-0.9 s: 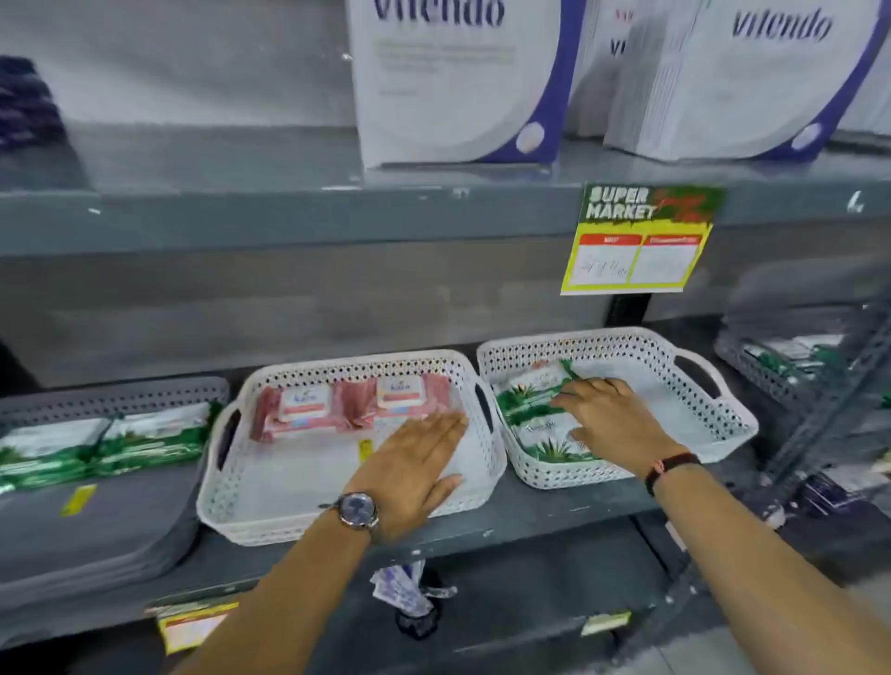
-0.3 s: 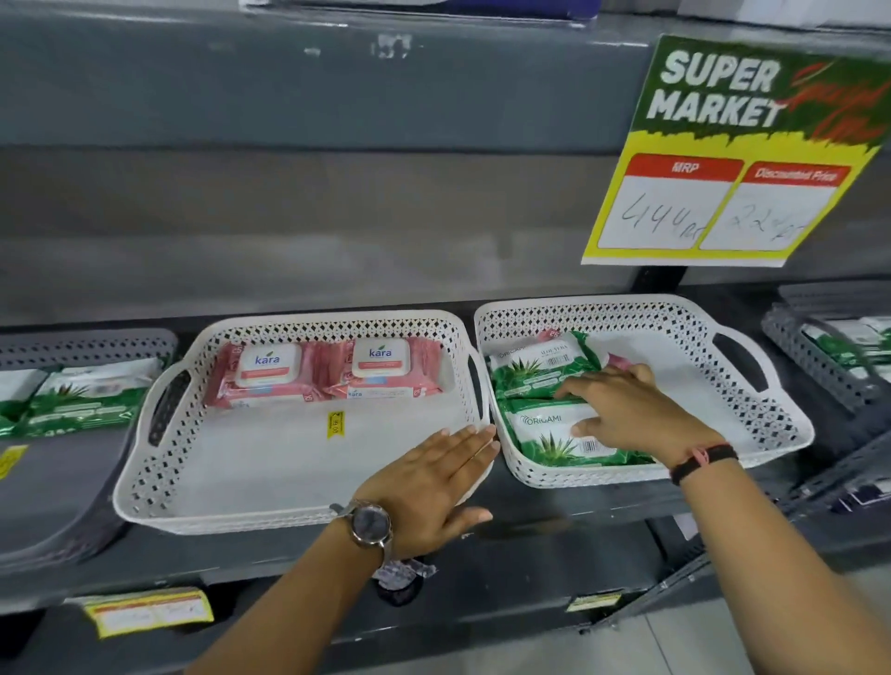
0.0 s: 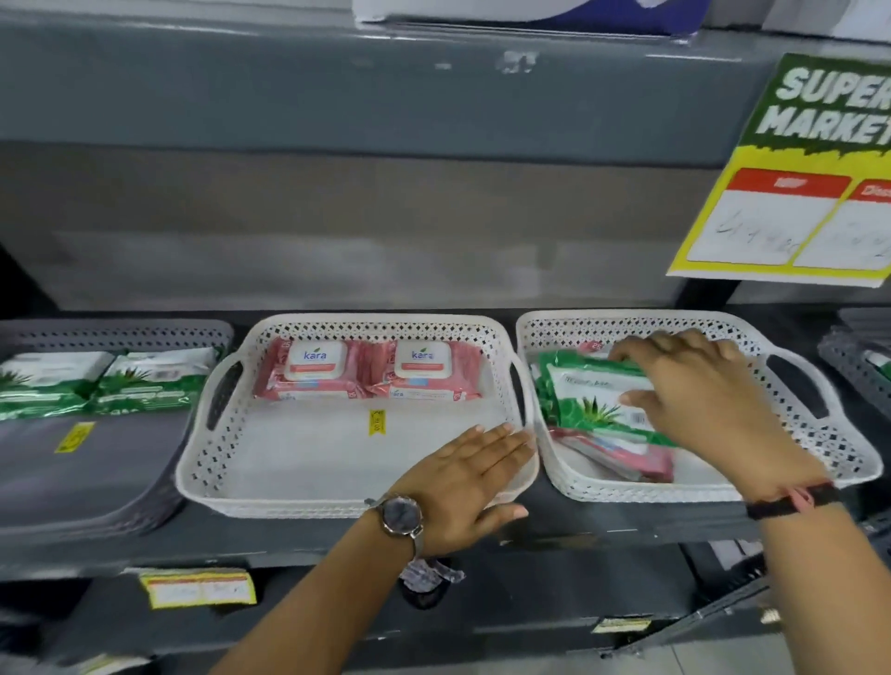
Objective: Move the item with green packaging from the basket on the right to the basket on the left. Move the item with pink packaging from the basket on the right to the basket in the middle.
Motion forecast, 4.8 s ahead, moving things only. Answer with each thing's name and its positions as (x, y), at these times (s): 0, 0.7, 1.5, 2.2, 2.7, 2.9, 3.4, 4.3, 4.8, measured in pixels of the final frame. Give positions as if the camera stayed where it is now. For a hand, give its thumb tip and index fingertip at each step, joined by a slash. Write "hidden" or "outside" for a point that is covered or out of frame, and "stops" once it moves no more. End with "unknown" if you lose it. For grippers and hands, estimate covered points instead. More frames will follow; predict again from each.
green wet wipes pack: (606, 401) outside (3, 424) stops
green wet wipes pack: (560, 367) (560, 367) (560, 367) (569, 385) (218, 296) (43, 332) (110, 407) (131, 419) (131, 419)
pink Kara wipes pack: (620, 454) (620, 454) (620, 454) (620, 454) (620, 454) hidden hidden (600, 423) (375, 347)
left hand: (527, 499)/(539, 430) outside (217, 477)/(238, 427) (285, 490)/(275, 456) (68, 488)/(85, 447) outside outside (267, 507)/(267, 459) (262, 506)/(268, 461)
right hand: (621, 392)/(610, 347) (3, 373)/(41, 340) (420, 334)/(410, 316) (600, 401)/(566, 343) (219, 355)/(266, 275) (45, 382)/(109, 304) (123, 439)/(152, 358) (604, 449)/(611, 393) (379, 381)/(397, 314)

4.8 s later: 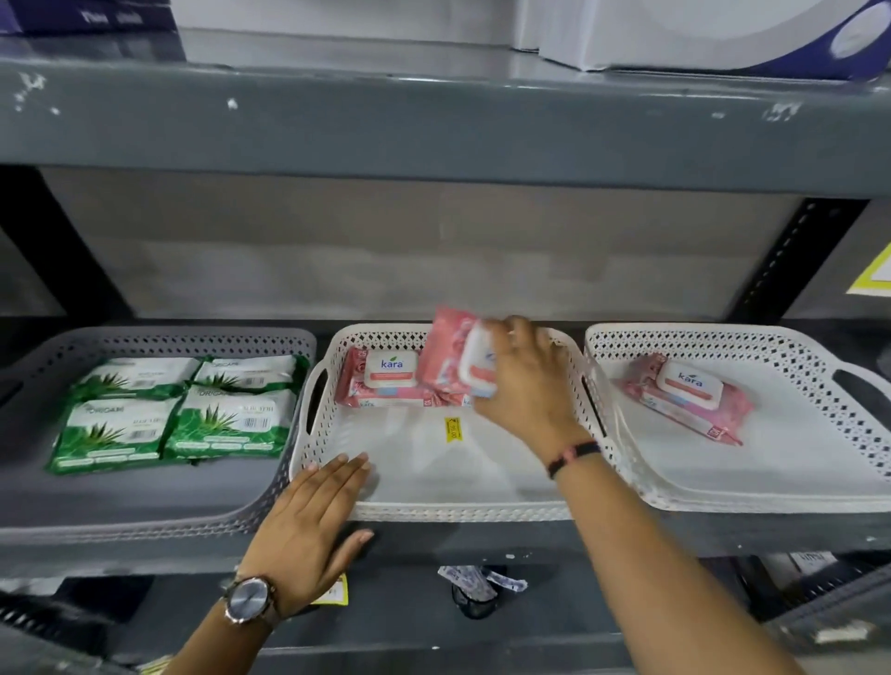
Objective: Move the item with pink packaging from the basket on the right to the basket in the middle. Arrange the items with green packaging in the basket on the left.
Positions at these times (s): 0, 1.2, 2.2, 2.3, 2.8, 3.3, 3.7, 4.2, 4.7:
green wet wipes pack: (114, 433) (114, 433) (114, 433) (114, 433) (131, 429) (114, 438) (116, 438) (135, 442) (102, 445)
green wet wipes pack: (232, 423) (232, 423) (232, 423) (232, 423) (222, 421) (214, 439) stops
pink Kara wipes pack: (469, 356) (422, 410) stops
pink Kara wipes pack: (686, 397) (686, 388) (517, 401) (527, 416) stops
left hand: (378, 508)/(369, 465) (383, 505)/(366, 462) (363, 494)/(348, 458) (318, 464)/(303, 432) (139, 457)/(157, 383) (103, 464)/(138, 387) (137, 378)/(142, 345) (147, 392)/(147, 355) (387, 406)/(391, 341)
right hand: (470, 389)/(487, 325) (657, 390)/(670, 367) (477, 431)/(489, 354) (434, 412)/(445, 345) (219, 465)/(227, 382) (206, 468)/(212, 400) (176, 386)/(219, 356) (197, 375)/(233, 352) (488, 409)/(491, 344)

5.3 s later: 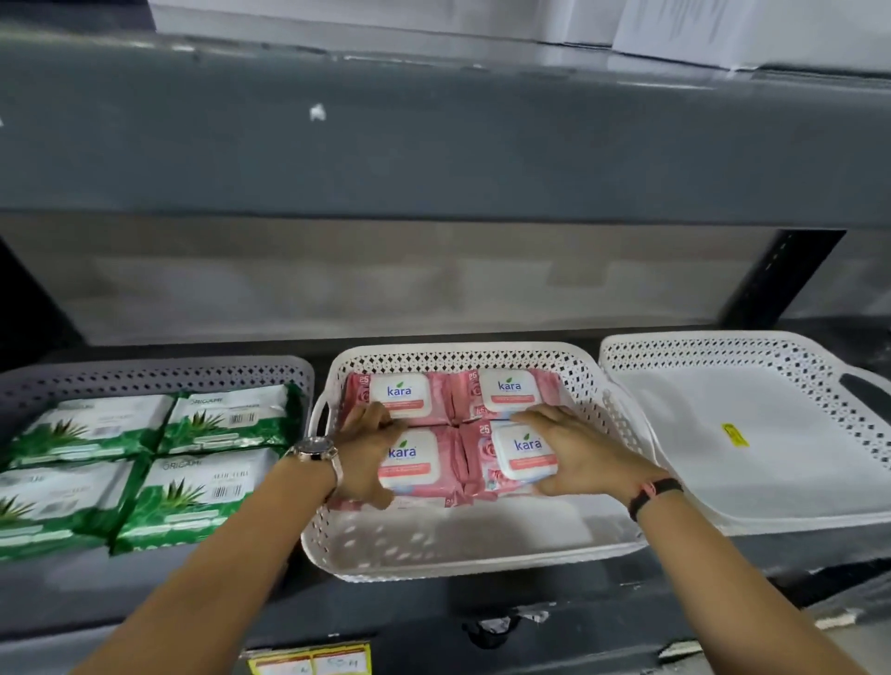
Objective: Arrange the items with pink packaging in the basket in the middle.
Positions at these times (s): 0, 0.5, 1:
left hand: (391, 496)/(410, 419) (401, 483)/(398, 418) (433, 408)/(409, 371)
right hand: (528, 485)/(506, 410) (525, 492)/(507, 422) (484, 402)/(487, 366)

